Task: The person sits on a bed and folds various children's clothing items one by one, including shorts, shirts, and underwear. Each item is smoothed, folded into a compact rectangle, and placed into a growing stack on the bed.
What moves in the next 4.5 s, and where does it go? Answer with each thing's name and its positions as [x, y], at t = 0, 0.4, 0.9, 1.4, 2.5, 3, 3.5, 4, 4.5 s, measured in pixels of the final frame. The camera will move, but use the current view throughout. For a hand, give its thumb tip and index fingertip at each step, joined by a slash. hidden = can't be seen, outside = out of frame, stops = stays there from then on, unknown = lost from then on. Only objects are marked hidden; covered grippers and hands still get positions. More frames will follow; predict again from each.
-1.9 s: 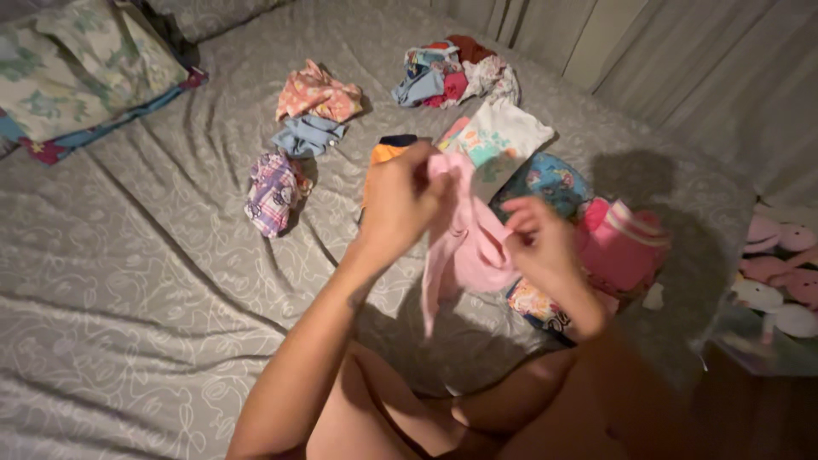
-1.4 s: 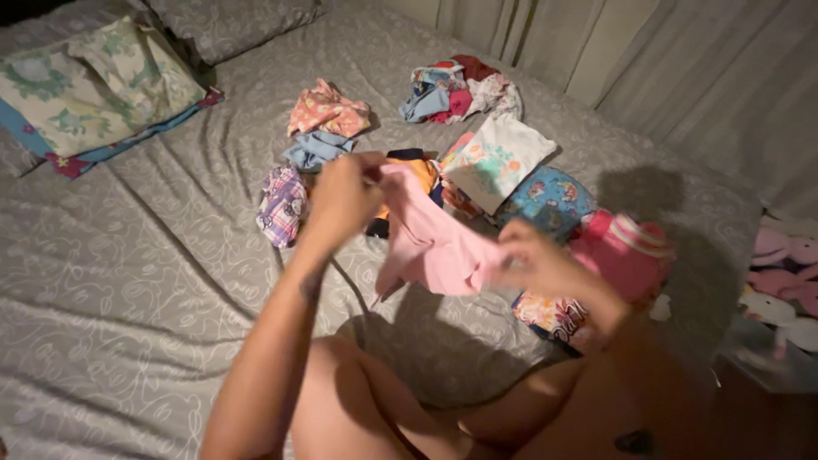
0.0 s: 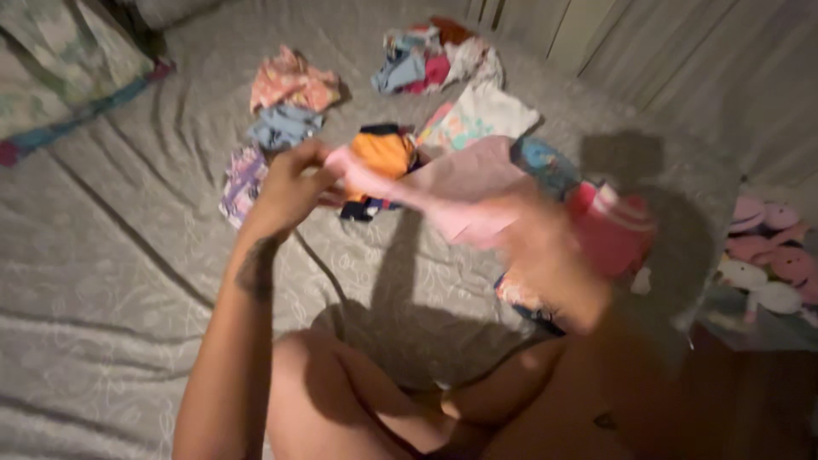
light pink sleeveless top: [454, 194] [395, 281] [395, 281] [390, 282] [389, 287] [386, 263] [385, 262] [384, 260] [384, 255]
left hand: [335, 173]/[338, 170] [295, 265]/[293, 255] [380, 233]/[375, 219] [301, 284]/[297, 276] [289, 333]/[290, 328] [303, 272]/[300, 256] [297, 272]/[293, 263] [300, 273]/[291, 267] [295, 264]/[287, 260]
right hand: [492, 235]/[471, 219] [432, 310]/[428, 291] [451, 253]/[465, 245] [444, 224]/[447, 219] [478, 304]/[470, 299] [456, 246]/[458, 246] [456, 245]/[457, 244] [455, 243]/[457, 246] [459, 229]/[462, 228]

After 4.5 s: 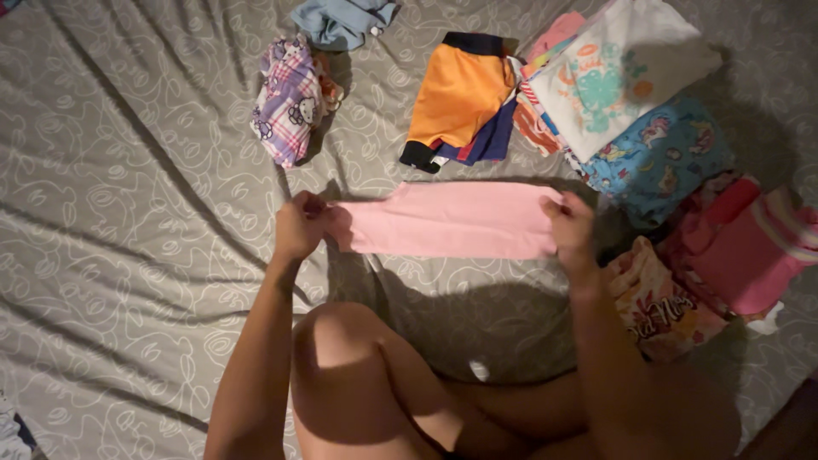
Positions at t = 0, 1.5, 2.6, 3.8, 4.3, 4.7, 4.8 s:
light pink sleeveless top: [445, 221] [434, 227] [422, 230] [506, 208] [515, 194] [573, 87] [586, 67]
folded clothes stack topped by white printed shirt: [616, 74] [616, 74] [617, 43] [628, 35] [645, 11] outside outside
left hand: [332, 213]/[322, 206] [465, 321]/[461, 285] [469, 250]/[473, 221] [489, 185]/[492, 195] [502, 160]/[496, 174] [587, 34]/[581, 52] [611, 11]/[601, 28]
right hand: [544, 202]/[548, 200] [388, 242]/[392, 214] [604, 94]/[576, 114] [618, 75]/[593, 83] [615, 81]/[629, 55] [761, 44]/[756, 33] [789, 55]/[783, 45]

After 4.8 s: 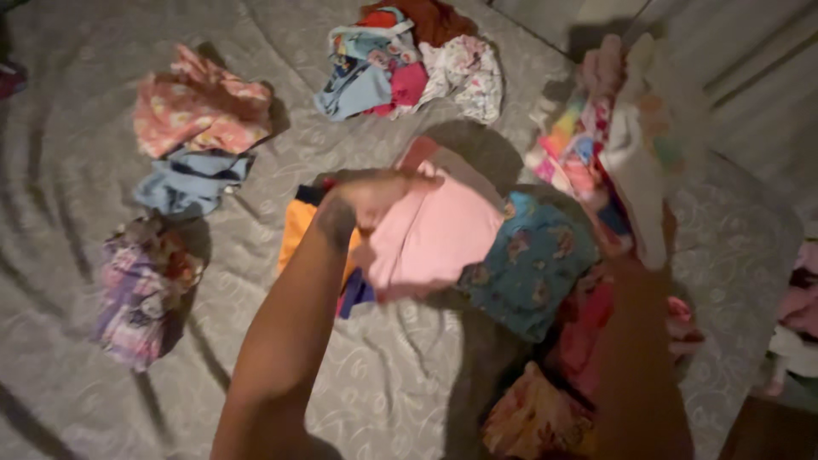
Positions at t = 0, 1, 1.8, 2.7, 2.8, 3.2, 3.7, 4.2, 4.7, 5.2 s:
purple plaid Hello Kitty pants: [133, 293] [133, 293] [130, 295] outside outside outside outside outside outside outside
folded clothes stack topped by white printed shirt: [620, 147] [455, 208] [468, 225] stops
left hand: [441, 180]/[442, 185] [357, 224]/[360, 220] [176, 314]/[138, 311] outside outside unknown
right hand: [628, 195]/[625, 173] [458, 241]/[450, 220] [411, 203]/[432, 167] outside outside outside unknown

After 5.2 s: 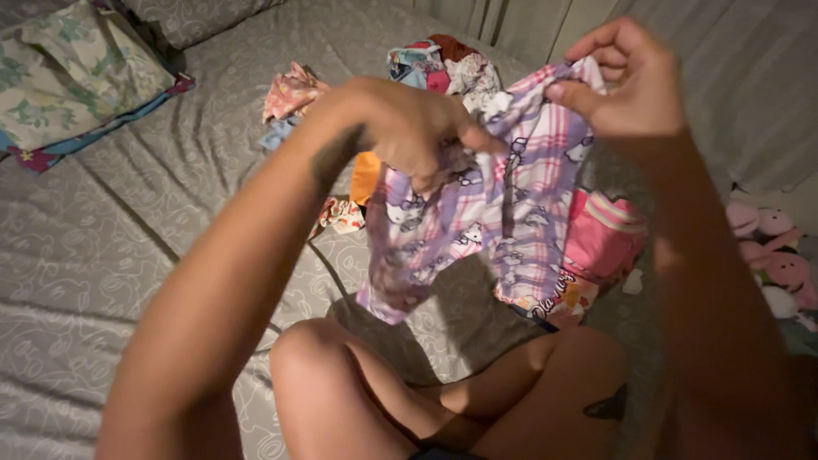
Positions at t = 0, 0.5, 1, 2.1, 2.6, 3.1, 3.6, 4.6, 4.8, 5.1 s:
purple plaid Hello Kitty pants: [486, 198] [458, 187] [445, 174] [364, 268] [363, 268] [363, 268] [399, 264] [420, 253] [424, 243] [466, 219]
left hand: [420, 181]/[487, 153] [487, 111]/[488, 90] [445, 128]/[478, 125] [266, 299]/[269, 290] [265, 309]/[270, 293] [267, 305]/[273, 286] [327, 287]/[331, 270] [426, 258]/[419, 252] [404, 264]/[392, 260] [445, 251]/[442, 245]
right hand: [554, 89]/[573, 55] [537, 161]/[543, 140] [494, 189]/[463, 178] [459, 261]/[463, 253] [476, 272]/[483, 265] [466, 275]/[467, 274] [494, 260]/[501, 254] [460, 263]/[462, 267] [437, 265]/[441, 257] [479, 242]/[485, 229]

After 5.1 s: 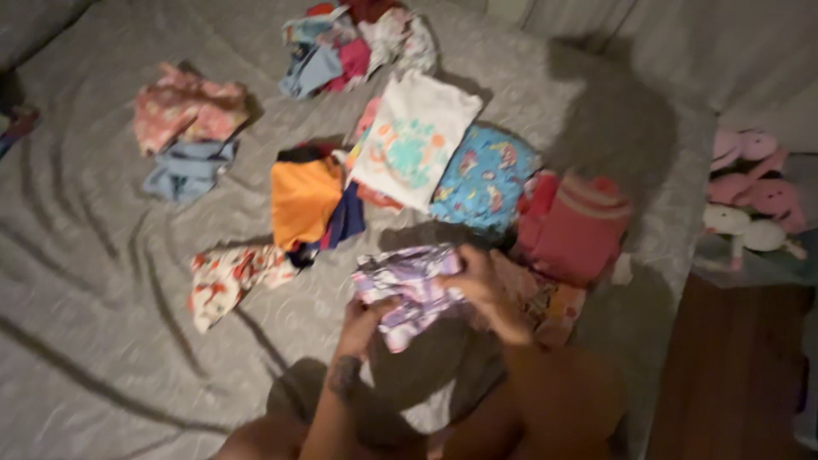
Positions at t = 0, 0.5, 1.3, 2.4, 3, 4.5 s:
purple plaid Hello Kitty pants: [409, 290] [488, 172] [484, 188] stops
cream strawberry-print shirt: [234, 279] [234, 279] [240, 274] [348, 308] [418, 291] [367, 359]
left hand: [396, 301]/[393, 288] [476, 211]/[474, 213] [228, 281]/[199, 266] [222, 354]/[221, 333] [105, 322]/[117, 307] [361, 354]/[366, 354]
right hand: [435, 281]/[441, 260] [497, 156]/[512, 123] [434, 221]/[436, 210] [427, 240]/[424, 236] [558, 201]/[562, 214] [373, 389]/[379, 359]

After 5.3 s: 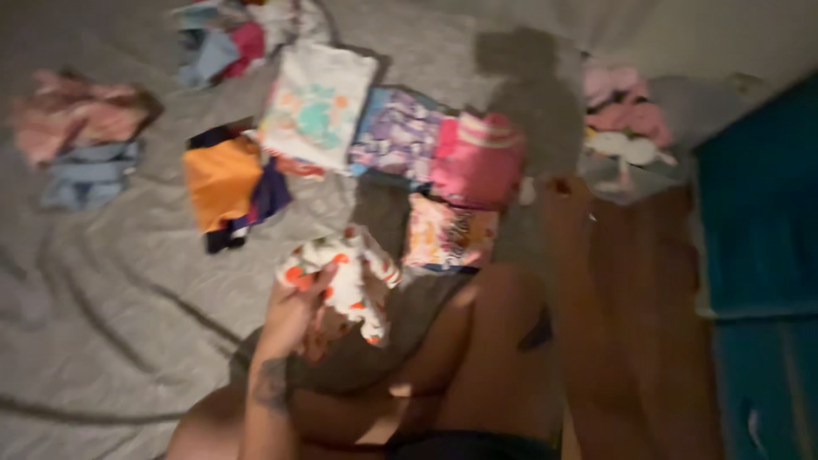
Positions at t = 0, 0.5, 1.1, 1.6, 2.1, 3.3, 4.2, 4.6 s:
cream strawberry-print shirt: [340, 281] [356, 267] [364, 289] [289, 308] [239, 280] [243, 317] [255, 310] [260, 291]
left hand: [333, 266]/[328, 278] [351, 250]/[345, 261] [360, 267]/[372, 244] [146, 290]/[128, 292] [23, 302]/[34, 285] [333, 353]/[324, 340] [165, 317]/[164, 303] [199, 377]/[193, 371]
right hand: [543, 180]/[542, 183] [544, 195]/[550, 195] [400, 230]/[377, 181] [345, 194]/[337, 181] [335, 174]/[338, 158] [344, 364]/[329, 341] [334, 299]/[336, 302] [340, 291]/[339, 290]

